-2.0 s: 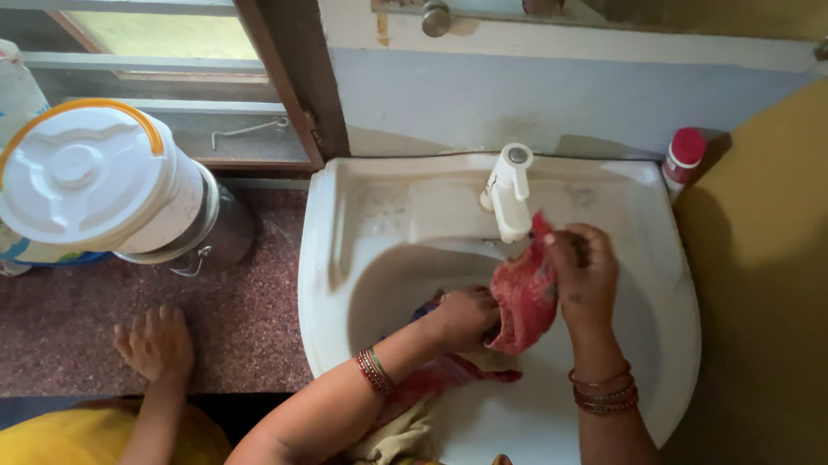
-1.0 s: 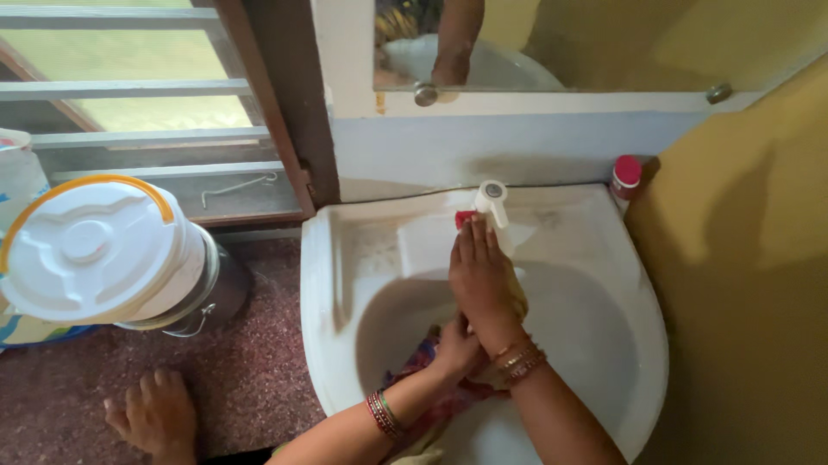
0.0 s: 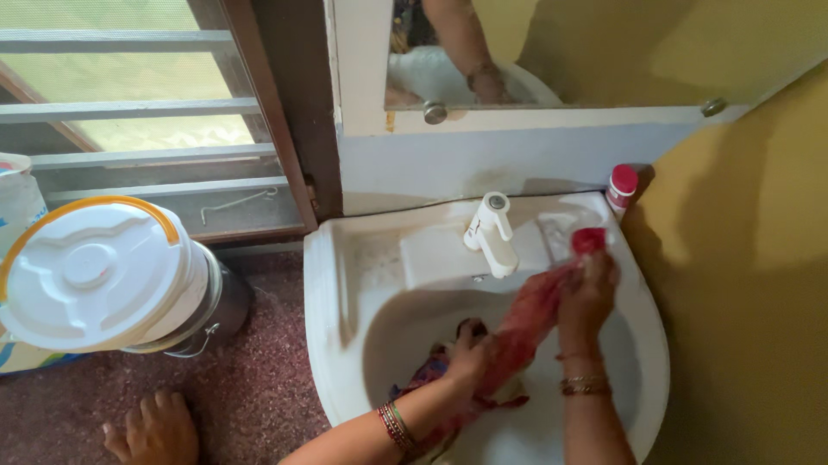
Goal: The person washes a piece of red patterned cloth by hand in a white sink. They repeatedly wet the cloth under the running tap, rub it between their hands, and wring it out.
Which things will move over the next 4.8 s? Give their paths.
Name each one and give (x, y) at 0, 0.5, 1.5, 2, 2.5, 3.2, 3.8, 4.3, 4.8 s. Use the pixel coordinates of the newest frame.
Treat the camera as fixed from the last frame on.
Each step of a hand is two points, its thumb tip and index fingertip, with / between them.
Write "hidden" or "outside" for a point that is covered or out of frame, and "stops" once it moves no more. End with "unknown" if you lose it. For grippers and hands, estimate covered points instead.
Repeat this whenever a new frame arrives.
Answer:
red patterned cloth: (512, 342) (520, 333) (502, 344) (501, 346) (499, 368) (511, 343) (501, 328) (494, 335) (487, 391)
left hand: (493, 338)/(487, 323) (501, 350)/(486, 328) (499, 328)/(520, 341) (502, 329)/(508, 341) (503, 340)/(506, 347) (509, 345)/(510, 345) (519, 348)/(519, 344) (505, 349)/(506, 340) (509, 353)/(511, 351)
right hand: (578, 269)/(590, 254) (541, 230)/(536, 216) (514, 212)/(513, 191) (494, 220)/(491, 202) (502, 289)/(496, 267) (515, 259)/(507, 248) (528, 272)/(505, 253) (507, 279)/(506, 267) (481, 282)/(479, 255)

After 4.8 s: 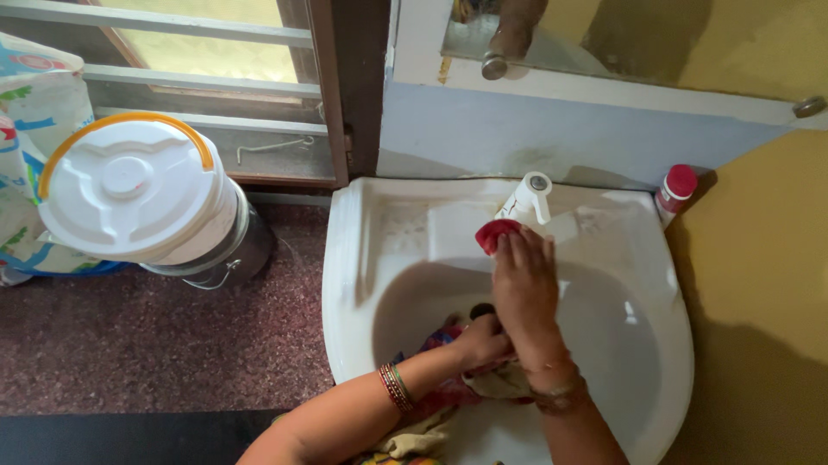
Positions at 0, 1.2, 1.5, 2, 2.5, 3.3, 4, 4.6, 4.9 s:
red patterned cloth: (492, 372) (541, 363) (543, 349) (521, 318) (516, 305) (555, 325) (521, 309) (517, 314) (537, 319)
left hand: (518, 340)/(519, 339) (518, 376)/(508, 356) (514, 372)/(513, 347) (516, 352)/(509, 323) (500, 336)/(496, 311) (529, 353)/(521, 335) (512, 341)/(501, 323) (506, 357)/(509, 349) (520, 361)/(514, 335)
right hand: (502, 262)/(505, 233) (617, 324)/(633, 306) (610, 295)/(619, 281) (541, 183)/(536, 174) (556, 194)/(538, 190) (575, 230)/(574, 225) (518, 226)/(527, 212) (520, 270)/(521, 256) (554, 261)/(562, 247)

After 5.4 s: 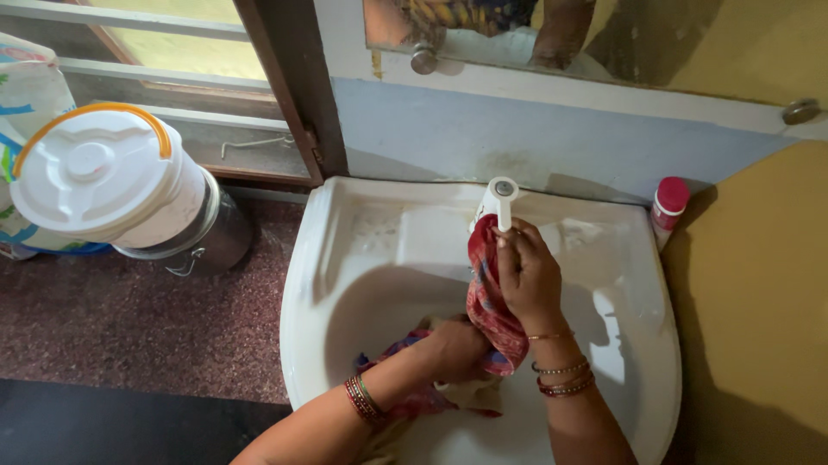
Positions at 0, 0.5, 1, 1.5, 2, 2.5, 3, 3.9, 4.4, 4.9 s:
red patterned cloth: (497, 325) (474, 376) (477, 376) (513, 338) (492, 340) (502, 327) (510, 325) (508, 328) (507, 330) (436, 393)
left hand: (491, 375)/(492, 349) (491, 367)/(489, 356) (487, 383)/(487, 368) (491, 385)/(484, 365) (493, 380)/(489, 360) (490, 380)/(488, 361) (491, 377)/(484, 361) (495, 375)/(492, 360) (492, 381)/(485, 366) (503, 368)/(513, 353)
right hand: (500, 241)/(497, 233) (485, 285)/(494, 249) (478, 311)/(476, 301) (535, 257)/(538, 254) (488, 270)/(486, 249) (512, 235)/(505, 223) (545, 224)/(542, 206) (506, 233)/(502, 208) (509, 237)/(504, 220) (447, 260)/(467, 222)

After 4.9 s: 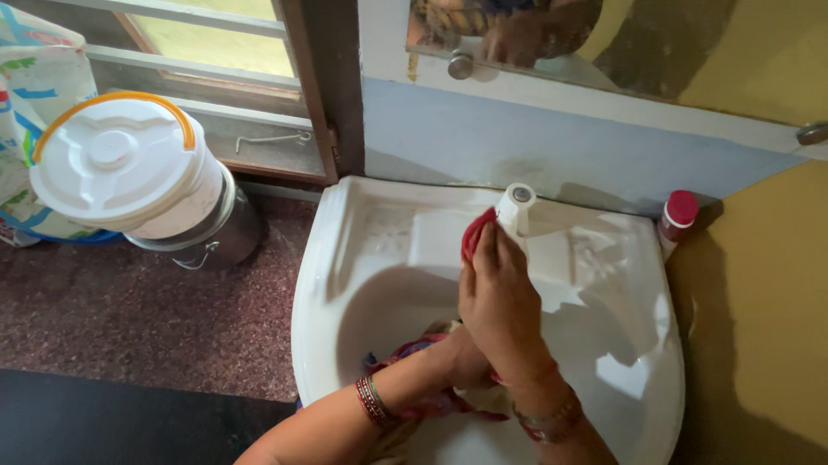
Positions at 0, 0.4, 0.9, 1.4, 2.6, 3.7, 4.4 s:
red patterned cloth: (446, 394) (449, 399) (462, 391) (462, 392) (508, 340) (504, 341) (513, 339)
left hand: (510, 370)/(520, 356) (512, 366)/(518, 351) (505, 370)/(514, 347) (501, 370)/(508, 350) (498, 380)/(503, 363) (512, 384)/(521, 367) (499, 386)/(504, 364)
right hand: (465, 262)/(485, 224) (476, 239)/(491, 206) (487, 231)/(496, 211) (471, 240)/(473, 229) (501, 260)/(503, 245) (501, 279)/(502, 268) (526, 241)/(514, 231)

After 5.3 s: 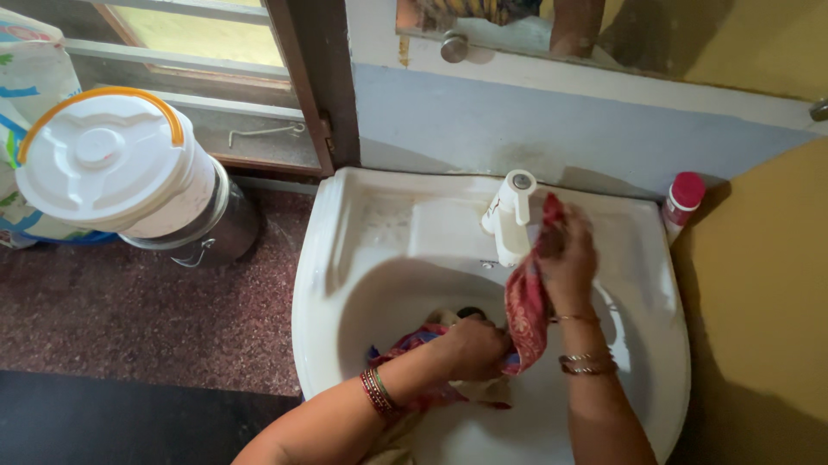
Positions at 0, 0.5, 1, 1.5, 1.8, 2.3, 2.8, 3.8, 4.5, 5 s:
red patterned cloth: (525, 325) (505, 346) (464, 386) (478, 381) (505, 343) (503, 328) (507, 323) (526, 318) (521, 313) (527, 322)
left hand: (499, 371)/(499, 349) (492, 371)/(496, 366) (480, 354)/(482, 348) (500, 357)/(508, 346) (488, 367)/(481, 353) (497, 370)/(483, 361) (498, 368)/(486, 354) (507, 366)/(500, 343) (510, 353)/(502, 331) (506, 369)/(497, 345)
right hand: (535, 227)/(546, 207) (491, 278)/(484, 250) (447, 229)/(452, 208) (453, 272)/(430, 254) (515, 286)/(502, 262) (521, 265)/(514, 241) (523, 238)/(515, 220) (522, 187)/(513, 172) (520, 167)/(521, 166) (529, 201)/(530, 188)

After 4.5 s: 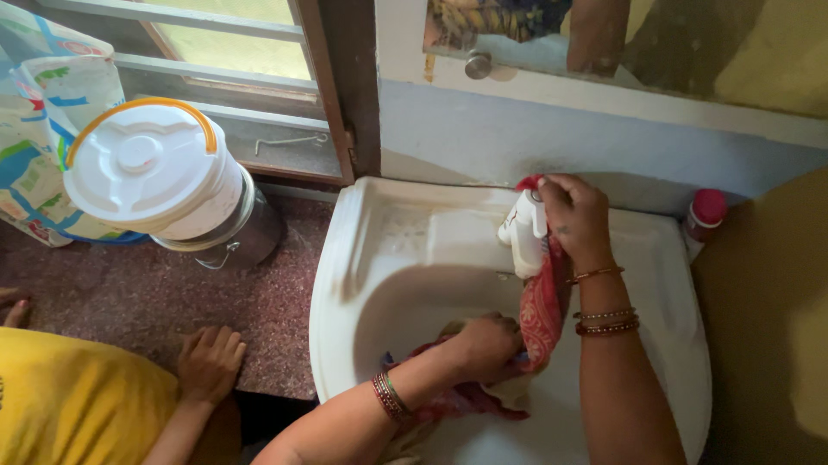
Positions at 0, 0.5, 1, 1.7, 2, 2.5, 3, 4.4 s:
red patterned cloth: (538, 329) (544, 338) (553, 335) (540, 331) (544, 336) (540, 338) (527, 360) (513, 333)
left hand: (525, 369)/(518, 347) (520, 385)/(512, 360) (520, 380)/(515, 356) (521, 375)/(515, 352) (528, 384)/(512, 363) (521, 384)/(516, 363) (520, 388)/(517, 366) (523, 394)/(537, 383)
right hand: (542, 184)/(542, 183) (550, 218)/(551, 205) (586, 224)/(583, 210) (551, 194)/(549, 184) (549, 217)/(544, 206) (547, 225)/(540, 211) (535, 297)/(526, 275) (512, 277)/(520, 262)

